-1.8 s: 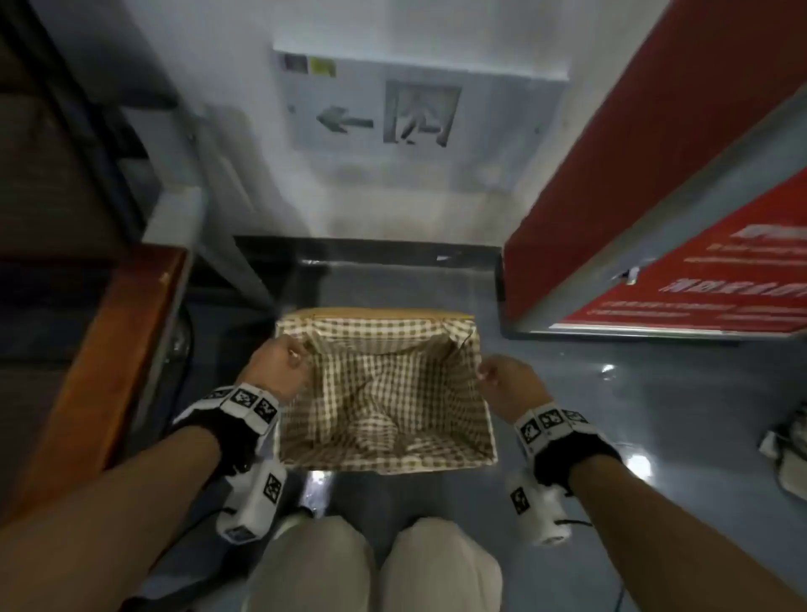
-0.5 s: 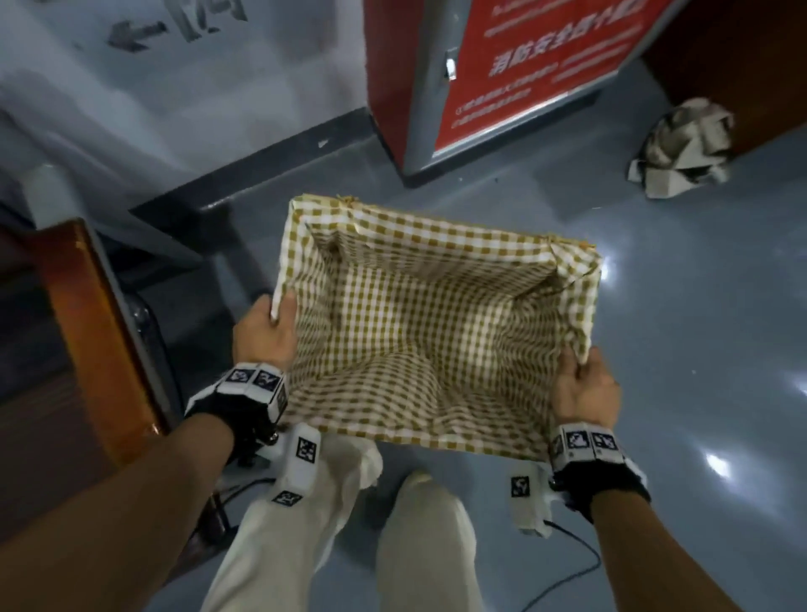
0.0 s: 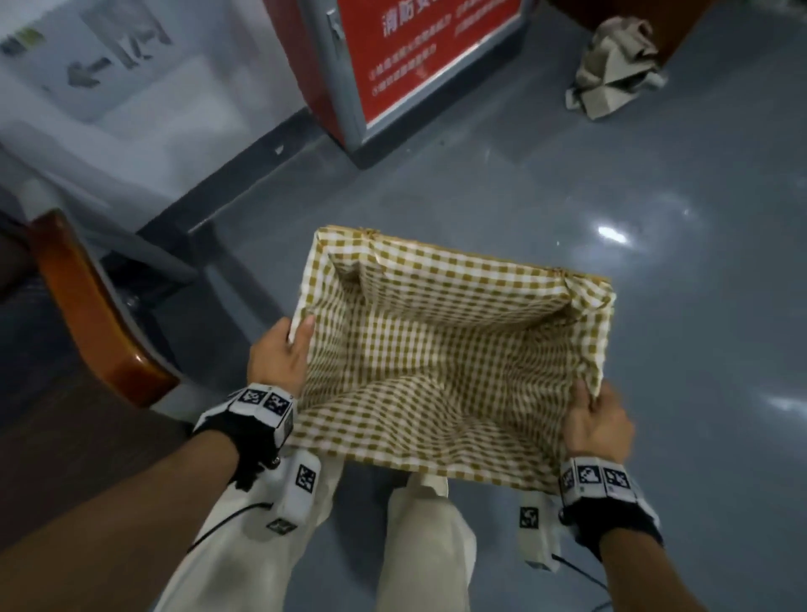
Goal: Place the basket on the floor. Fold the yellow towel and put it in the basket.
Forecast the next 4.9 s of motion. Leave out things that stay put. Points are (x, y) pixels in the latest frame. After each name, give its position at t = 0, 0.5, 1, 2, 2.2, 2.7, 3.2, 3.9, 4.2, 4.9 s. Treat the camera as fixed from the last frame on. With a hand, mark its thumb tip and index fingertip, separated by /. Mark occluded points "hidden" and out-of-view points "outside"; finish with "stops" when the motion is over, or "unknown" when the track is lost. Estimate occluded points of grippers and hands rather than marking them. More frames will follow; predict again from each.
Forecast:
wicker basket with checkered lining: (448, 360) (458, 513) outside (348, 570) (337, 582) outside hidden hidden hidden hidden
left hand: (309, 316)/(296, 351) (332, 392)/(324, 410) (204, 511)/(201, 514) (315, 471)/(312, 463) (299, 489)/(303, 479) outside outside outside outside outside
right hand: (585, 382)/(587, 394) (606, 583)/(602, 596) outside outside outside outside/(6, 579) outside outside outside outside

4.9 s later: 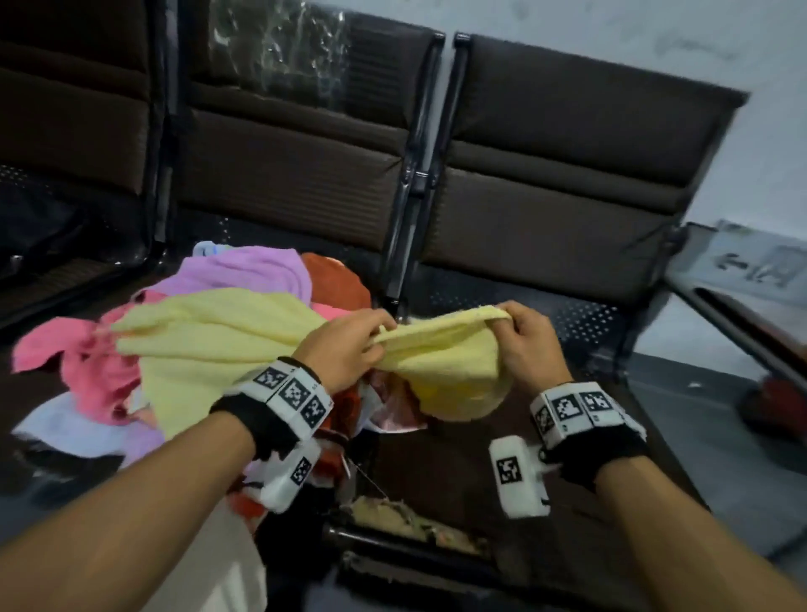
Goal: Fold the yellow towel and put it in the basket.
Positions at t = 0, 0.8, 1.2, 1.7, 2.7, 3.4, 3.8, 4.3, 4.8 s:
yellow towel: (284, 341) (457, 447) (466, 456) (483, 450) (465, 440) (430, 444) (438, 436) (434, 400) (444, 385)
left hand: (383, 346)/(397, 333) (446, 407)/(450, 401) (461, 436)/(481, 440) (474, 486)/(478, 477) (477, 398)/(478, 398) (445, 380)/(453, 377) (457, 378)/(459, 362) (402, 308)/(415, 312) (370, 300)/(380, 310)
right hand: (491, 318)/(479, 321) (524, 446)/(527, 417) (547, 486)/(546, 456) (556, 435)/(547, 444) (534, 462)/(531, 450) (450, 388)/(455, 380) (464, 378)/(470, 361) (492, 436)/(516, 421) (590, 354)/(587, 342)

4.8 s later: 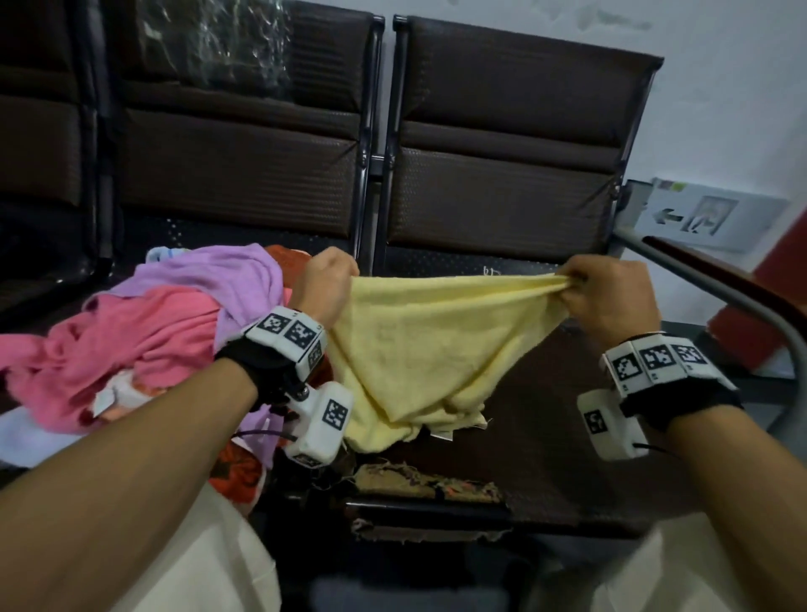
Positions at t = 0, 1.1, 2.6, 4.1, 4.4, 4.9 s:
yellow towel: (429, 347) (428, 366) (473, 408) (451, 423) (443, 411) (446, 389)
left hand: (347, 263)/(358, 270) (318, 286)/(325, 274) (418, 290)/(421, 289) (426, 324)/(442, 320) (411, 309)/(428, 305) (384, 287)/(401, 272)
right hand: (563, 288)/(558, 278) (535, 318)/(542, 319) (524, 302)/(516, 302) (452, 352)/(461, 348) (463, 378)/(483, 373) (495, 306)/(496, 265)

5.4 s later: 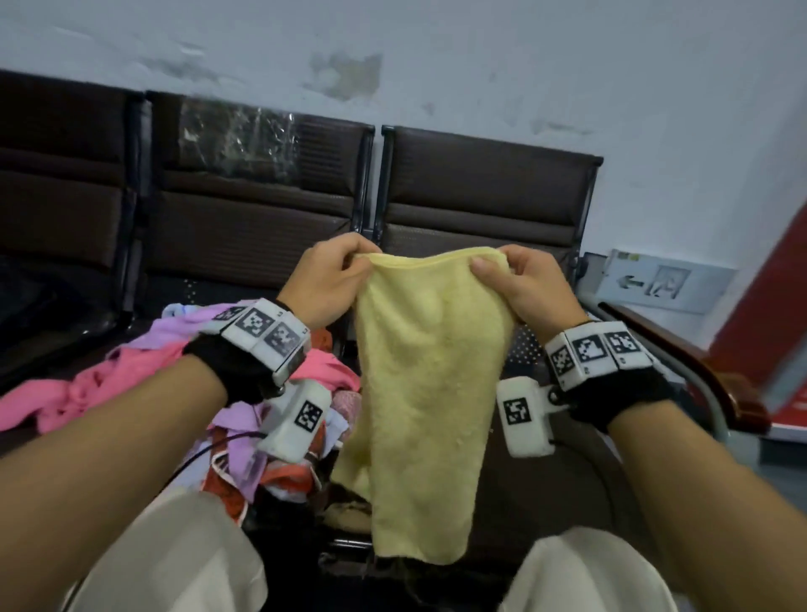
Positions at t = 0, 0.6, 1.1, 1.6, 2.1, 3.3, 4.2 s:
yellow towel: (426, 391) (443, 280) (440, 480) (433, 447) (424, 455) (440, 462) (765, 484)
left hand: (368, 257)/(384, 261) (404, 198)/(421, 196) (387, 426)/(407, 420) (394, 384)/(408, 381) (415, 444)/(415, 439) (403, 450)/(415, 436) (684, 429)/(668, 414)
right hand: (470, 261)/(474, 272) (491, 227)/(502, 229) (491, 461)/(482, 452) (472, 408)/(471, 409) (456, 518)/(448, 478) (468, 468)/(464, 450) outside

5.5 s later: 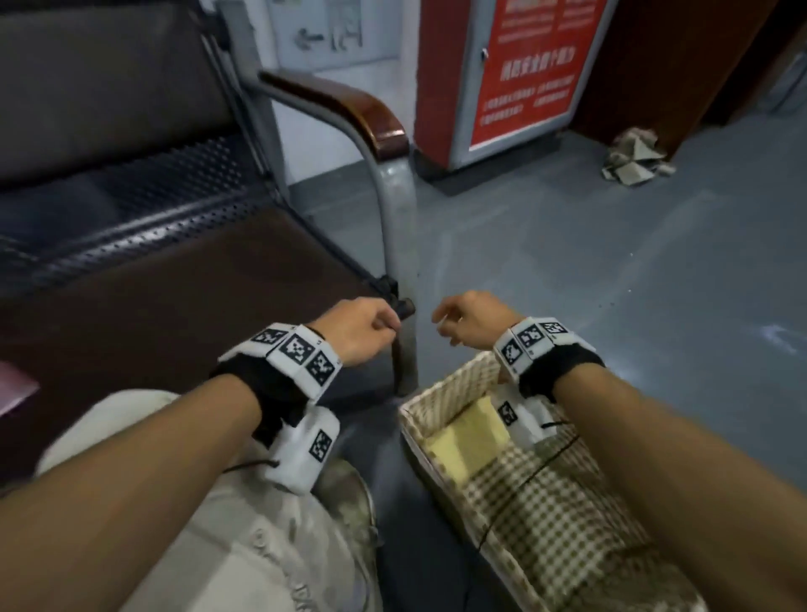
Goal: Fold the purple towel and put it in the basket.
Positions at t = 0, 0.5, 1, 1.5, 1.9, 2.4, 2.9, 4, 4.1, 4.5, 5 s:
purple towel: outside outside outside outside outside outside outside (32, 362) (31, 361) outside outside
left hand: (394, 330)/(402, 324) outside outside outside outside outside outside outside outside outside outside
right hand: (442, 329)/(434, 326) outside outside outside outside outside outside (93, 334)/(118, 313) (107, 338)/(131, 314) (43, 293)/(48, 290) outside

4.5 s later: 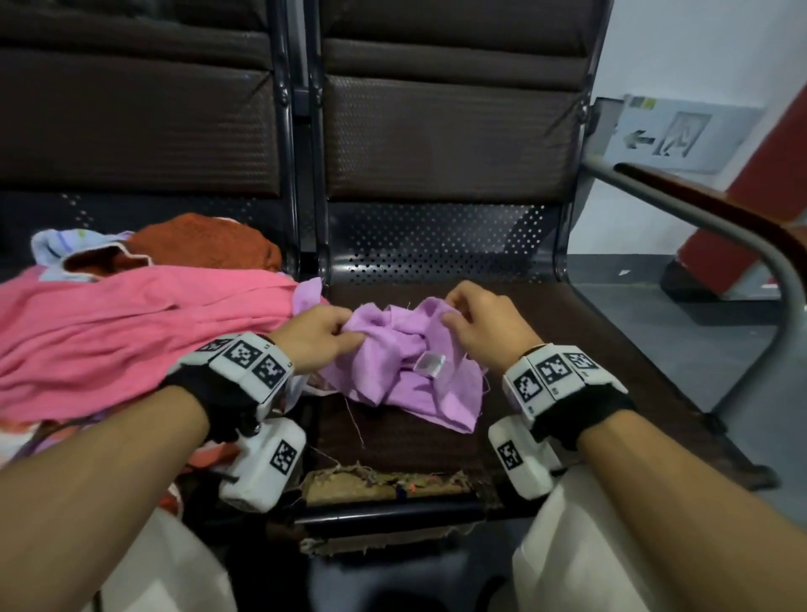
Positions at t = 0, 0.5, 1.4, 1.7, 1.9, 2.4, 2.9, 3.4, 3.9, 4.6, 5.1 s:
purple towel: (401, 356) (390, 365) (398, 366) (401, 364) (401, 364) (390, 371) (315, 362) (341, 368) (378, 387) (456, 272) (415, 350)
left hand: (364, 334)/(351, 346) (369, 335)/(385, 323) (378, 288)/(386, 294) (390, 288)/(399, 288) (384, 289)/(392, 289) (377, 282)/(386, 286) (151, 217)/(170, 226) (215, 238)/(229, 232) (264, 288)/(268, 279) (195, 88)/(210, 86) (312, 258)/(317, 263)
right hand: (443, 309)/(443, 306) (395, 323)/(370, 307) (384, 293)/(390, 297) (386, 289)/(397, 295) (387, 289)/(405, 302) (383, 304)/(409, 321) (453, 347)/(454, 307) (465, 348)/(485, 334) (502, 322)/(522, 328) (622, 136)/(613, 136) (490, 260)/(482, 253)

